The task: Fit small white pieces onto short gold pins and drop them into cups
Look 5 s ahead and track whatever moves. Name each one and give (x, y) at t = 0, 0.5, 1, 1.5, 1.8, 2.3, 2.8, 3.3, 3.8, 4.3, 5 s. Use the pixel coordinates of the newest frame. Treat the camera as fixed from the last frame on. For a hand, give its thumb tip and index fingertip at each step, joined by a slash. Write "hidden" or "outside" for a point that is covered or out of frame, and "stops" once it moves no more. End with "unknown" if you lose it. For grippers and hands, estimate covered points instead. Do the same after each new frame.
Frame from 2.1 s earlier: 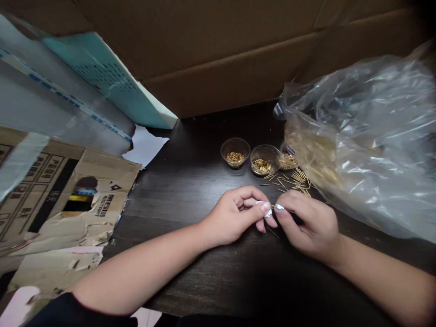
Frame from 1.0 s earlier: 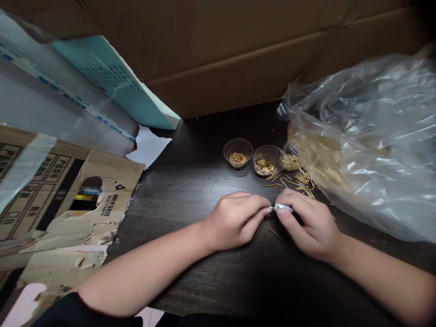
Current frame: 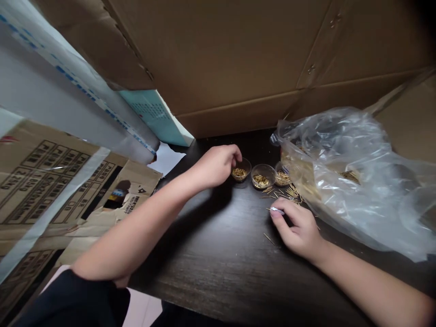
small white paper piece: hidden hidden hidden (251, 207) (250, 209) (252, 200) (266, 211) (264, 210) (260, 209) stops
left hand: (232, 160)/(241, 164) (235, 174)/(239, 171) (240, 166)/(242, 168) (272, 208)/(266, 214) (269, 209)/(266, 215) (261, 201)/(263, 201) (270, 210)/(269, 207) (270, 213)/(265, 210) (266, 209)/(267, 212) (266, 212)/(265, 215) (267, 214)/(265, 217)
right hand: (272, 213)/(272, 217) (273, 213)/(272, 217) (274, 208)/(271, 209) (275, 209)/(272, 207) (273, 209)/(270, 210) (276, 208)/(277, 209) (276, 210)/(277, 209) (274, 211)/(273, 212) (274, 210)/(271, 210) (274, 213)/(278, 220) (273, 214)/(277, 221)

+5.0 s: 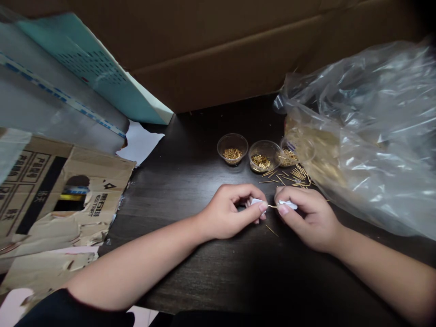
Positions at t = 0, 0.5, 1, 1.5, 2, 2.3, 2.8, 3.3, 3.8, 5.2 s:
small white paper piece: (288, 204) (286, 205) (287, 205) (285, 205) (285, 205) (283, 205) (279, 207) stops
right hand: (277, 206)/(283, 215) (276, 205)/(282, 215) (277, 205)/(283, 216) (276, 207)/(281, 216) (275, 207)/(279, 216) (274, 206)/(278, 215) (275, 210)/(277, 218) (274, 210)/(275, 218) (274, 210)/(275, 217) (274, 207)/(269, 206)

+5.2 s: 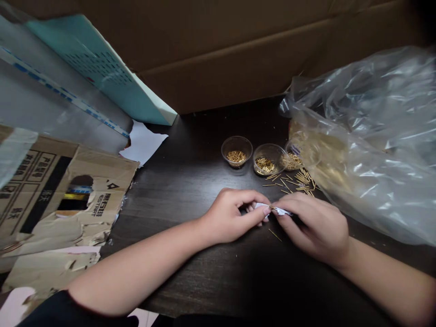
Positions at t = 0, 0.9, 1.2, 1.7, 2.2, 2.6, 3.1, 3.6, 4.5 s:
small white paper piece: (262, 207) (259, 206) (259, 205) (257, 208) (258, 210) (259, 208) (259, 206) (260, 203) (252, 204)
left hand: (272, 211)/(273, 212) (272, 211)/(270, 213) (272, 212)/(270, 214) (269, 213)/(268, 216) (271, 214)/(269, 219) (261, 215)/(265, 216) (265, 213)/(266, 216) (267, 207)/(272, 198) (266, 206)/(263, 209)
right hand: (279, 212)/(274, 211) (280, 213)/(283, 222) (280, 213)/(285, 223) (278, 215)/(279, 223) (279, 216)/(278, 224) (276, 215)/(280, 224) (275, 215)/(279, 226) (277, 209)/(276, 217) (275, 208)/(273, 211)

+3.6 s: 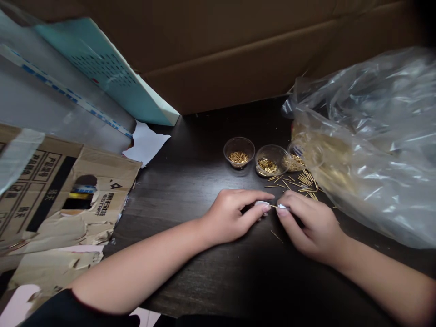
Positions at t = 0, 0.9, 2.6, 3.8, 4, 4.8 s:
small white paper piece: (262, 204) (254, 205) (249, 199) (213, 206) (207, 207) hidden
small white paper piece: (282, 207) (281, 206) hidden (231, 217) hidden hidden
left hand: (269, 208)/(275, 199) (268, 207)/(265, 210) (264, 204)/(265, 200) (209, 212)/(209, 215) (209, 200)/(207, 202) (206, 200)/(209, 202)

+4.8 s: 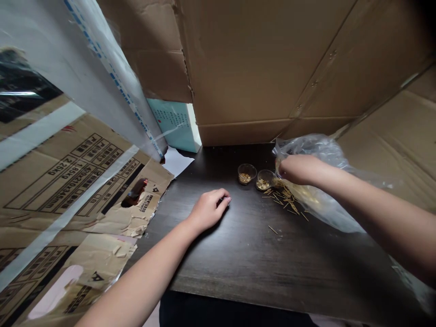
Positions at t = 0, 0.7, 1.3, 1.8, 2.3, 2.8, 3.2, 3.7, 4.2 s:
small white paper piece: hidden hidden hidden (280, 202) (274, 205) (270, 207) (271, 206) (282, 199) (284, 197)
short gold pin: hidden hidden (271, 198) (269, 201) (269, 203) (267, 206) (268, 206) (278, 198) (281, 197)
left hand: (229, 199)/(229, 202) (229, 201)/(230, 204) (280, 201)/(275, 204) (267, 202)/(268, 206) (267, 204)/(268, 207) (266, 208)/(268, 208) (267, 208)/(267, 209) (265, 178)/(270, 180) (265, 180)/(266, 180)
right hand: (288, 173)/(290, 180) (282, 172)/(283, 176) (276, 200)/(269, 197) (279, 205)/(274, 198) (275, 207)/(271, 206) (273, 209)/(268, 206) (273, 208)/(269, 209) (282, 202)/(281, 202) (284, 201)/(283, 200)

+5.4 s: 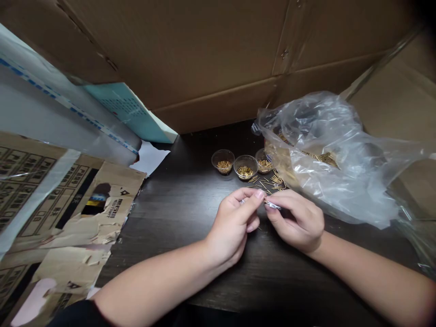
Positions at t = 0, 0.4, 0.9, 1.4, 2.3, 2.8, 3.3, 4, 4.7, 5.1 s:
small white paper piece: (245, 199) (246, 201) (247, 202) (252, 207) (246, 205) stops
small white paper piece: (273, 205) (268, 208) (271, 195) (266, 202) (261, 200) (255, 203) stops
short gold pin: (266, 202) (260, 203) (261, 196) (257, 202) (253, 201) (248, 201) (247, 199) (247, 203) stops
left hand: (266, 191)/(262, 199) (261, 198)/(258, 206) (252, 201)/(249, 198) (256, 206)/(251, 206) (249, 203)/(248, 206) (244, 201)/(244, 203) (245, 200)/(245, 203) (244, 204)/(245, 206) stops
right hand: (267, 207)/(265, 203) (264, 209)/(261, 205) (264, 200)/(263, 200) (259, 205)/(258, 205) (257, 203)/(253, 203) (253, 205)/(249, 205) (253, 204)/(250, 205) (253, 207)/(251, 212) (250, 205)/(248, 206) (252, 207)/(253, 214)

